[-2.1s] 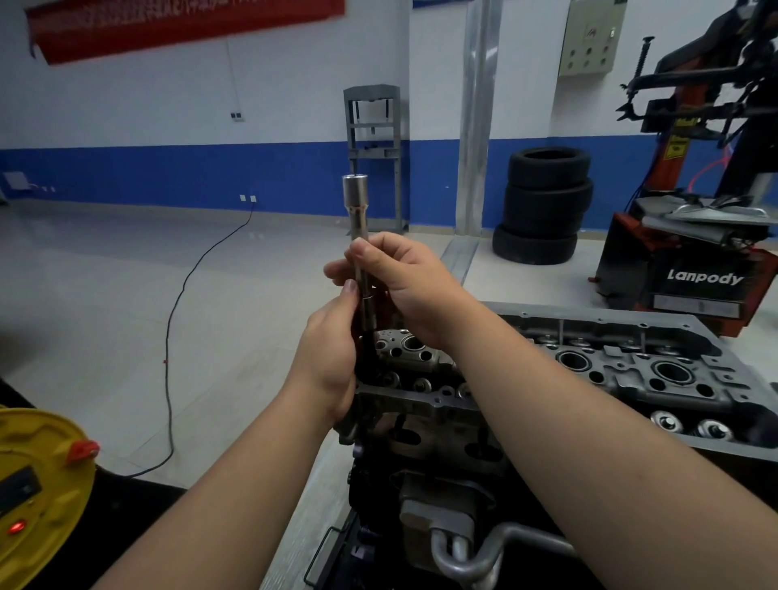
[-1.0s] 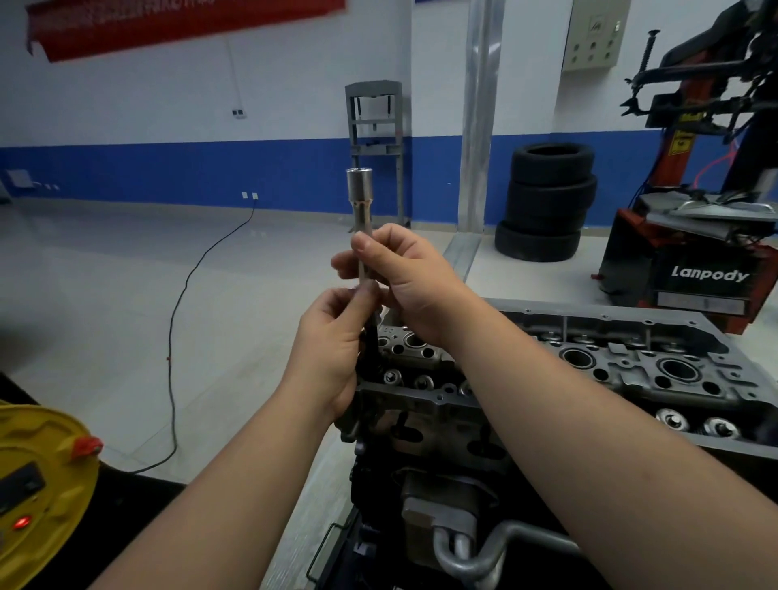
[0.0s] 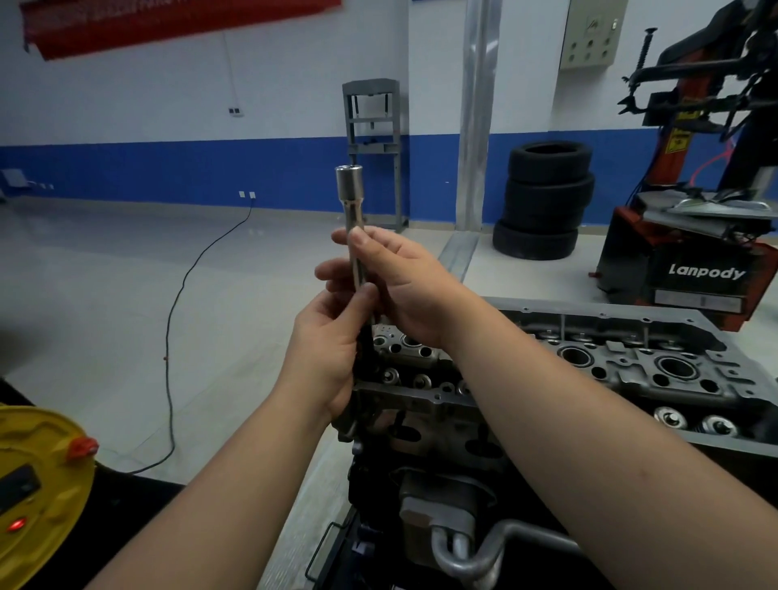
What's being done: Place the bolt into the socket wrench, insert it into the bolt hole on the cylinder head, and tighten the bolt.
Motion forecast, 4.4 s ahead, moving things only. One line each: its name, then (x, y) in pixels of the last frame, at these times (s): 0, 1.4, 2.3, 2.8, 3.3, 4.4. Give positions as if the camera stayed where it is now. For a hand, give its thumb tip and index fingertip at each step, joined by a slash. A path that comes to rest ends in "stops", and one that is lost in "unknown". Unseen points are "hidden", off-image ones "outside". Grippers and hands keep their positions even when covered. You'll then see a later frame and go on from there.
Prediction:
left hand: (370, 284)/(378, 290) (353, 277)/(390, 288) (343, 275)/(381, 282) (355, 282)/(377, 284) (366, 283)/(377, 287) (362, 281)/(379, 292)
right hand: (351, 239)/(334, 248) (354, 234)/(335, 236) (351, 234)/(335, 246) (356, 229)/(335, 239) (352, 231)/(339, 237) (348, 239)/(359, 237)

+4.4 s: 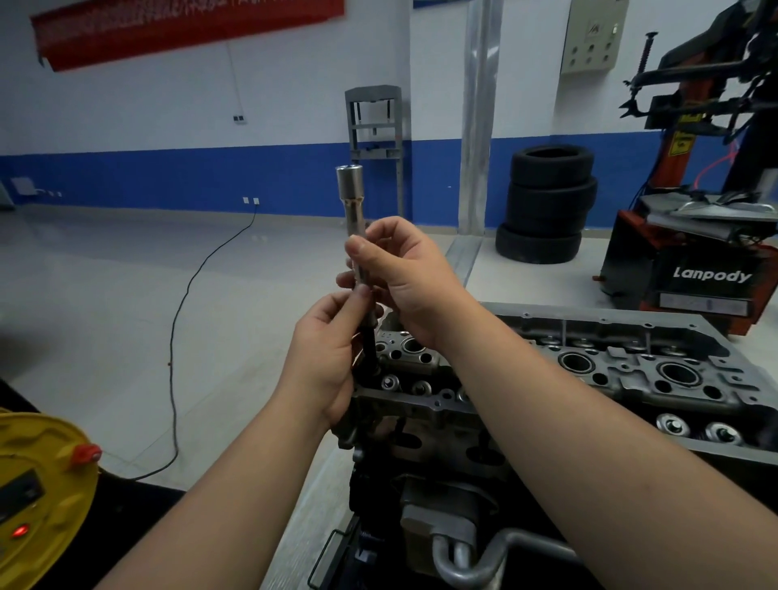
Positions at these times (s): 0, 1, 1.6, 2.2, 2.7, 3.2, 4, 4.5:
left hand: (363, 288)/(379, 299) (355, 277)/(387, 290) (351, 280)/(390, 286) (358, 282)/(387, 287) (355, 284)/(384, 290) (362, 286)/(387, 287) stops
right hand: (348, 246)/(359, 245) (347, 245)/(350, 250) (345, 246)/(344, 252) (345, 243)/(333, 255) (347, 244)/(334, 250) (346, 247)/(333, 248) (354, 239)/(337, 260) (353, 238)/(340, 259)

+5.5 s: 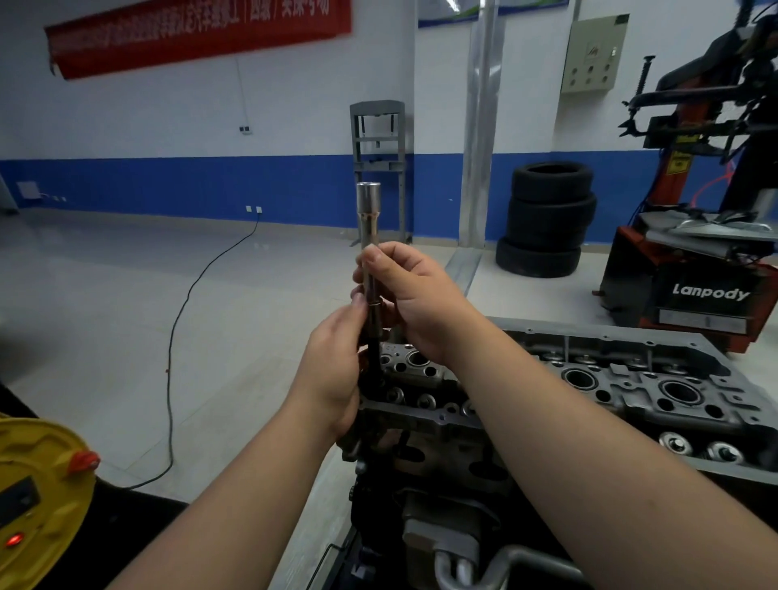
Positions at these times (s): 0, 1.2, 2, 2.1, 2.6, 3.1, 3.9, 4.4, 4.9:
left hand: (365, 292)/(397, 302) (371, 300)/(393, 310) (366, 294)/(387, 307) (360, 295)/(397, 303) (358, 295)/(395, 297) (360, 291)/(399, 300) (377, 295)/(381, 297) (364, 292)/(389, 310) (370, 294)/(395, 313)
right hand: (363, 254)/(356, 269) (373, 244)/(345, 257) (363, 256)/(355, 271) (368, 251)/(348, 271) (371, 252)/(359, 251) (366, 250)/(347, 258) (359, 249)/(343, 262) (355, 235)/(343, 252) (356, 181)/(335, 214)

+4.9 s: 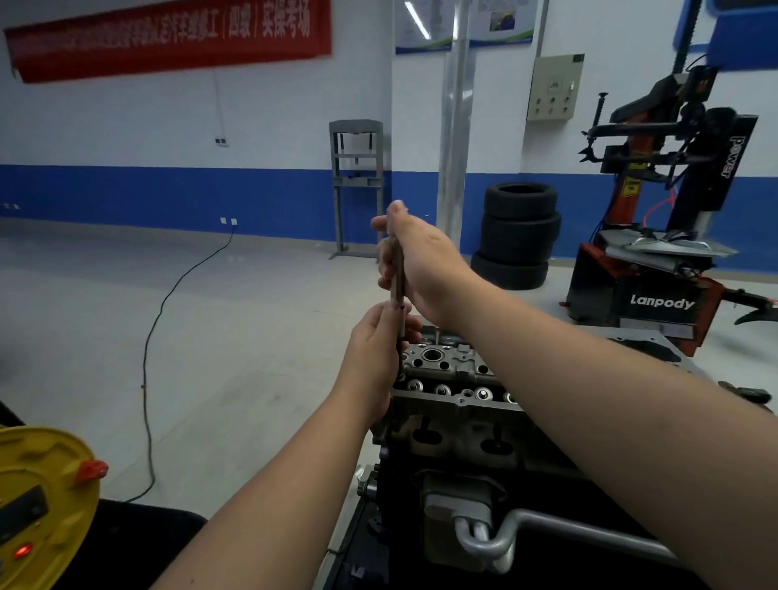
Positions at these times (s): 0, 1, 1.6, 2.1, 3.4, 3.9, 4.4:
left hand: (398, 298)/(416, 314) (387, 304)/(417, 298) (399, 296)/(419, 302) (404, 300)/(414, 303) (383, 293)/(416, 292) stops
right hand: (393, 204)/(371, 230) (376, 284)/(378, 286) (392, 281)/(389, 289) (382, 283)/(385, 288) (389, 273)/(373, 290) (390, 272)/(378, 289) (388, 272)/(380, 287)

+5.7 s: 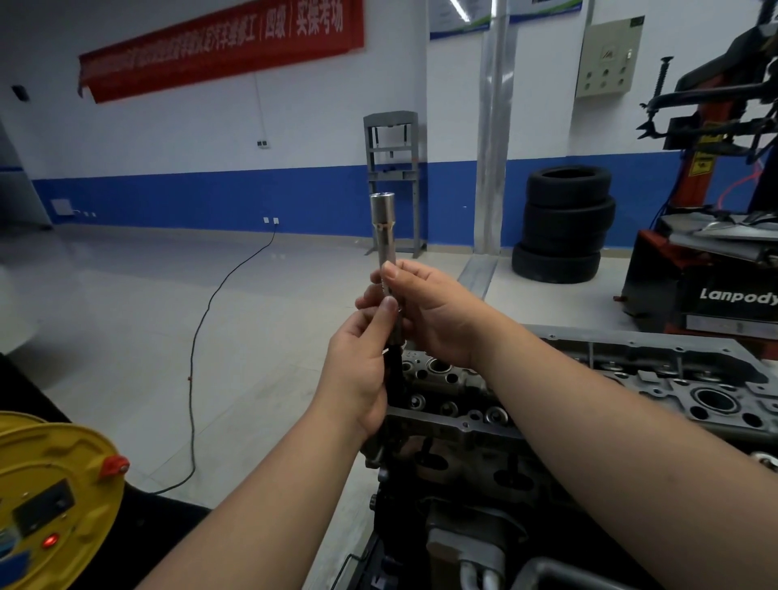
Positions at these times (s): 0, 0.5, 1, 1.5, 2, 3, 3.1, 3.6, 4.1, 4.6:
right hand: (380, 269)/(368, 285) (383, 264)/(363, 287) (376, 273)/(379, 290) (377, 269)/(369, 288) (382, 260)/(369, 287) (384, 256)/(359, 281) (379, 261)/(366, 283) (380, 260)/(357, 286) (383, 254)/(359, 288) (389, 247)/(362, 286)

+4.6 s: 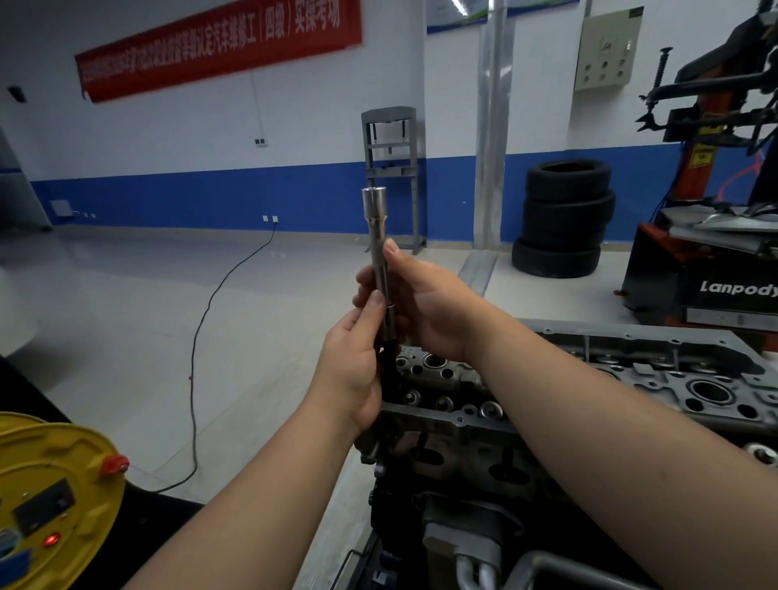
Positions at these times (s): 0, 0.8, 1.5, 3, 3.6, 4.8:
left hand: (382, 292)/(407, 296) (380, 286)/(413, 298) (375, 290)/(412, 297) (374, 290)/(416, 290) (377, 292)/(409, 295) (402, 304)/(404, 303)
right hand: (381, 242)/(355, 281) (371, 256)/(363, 282) stops

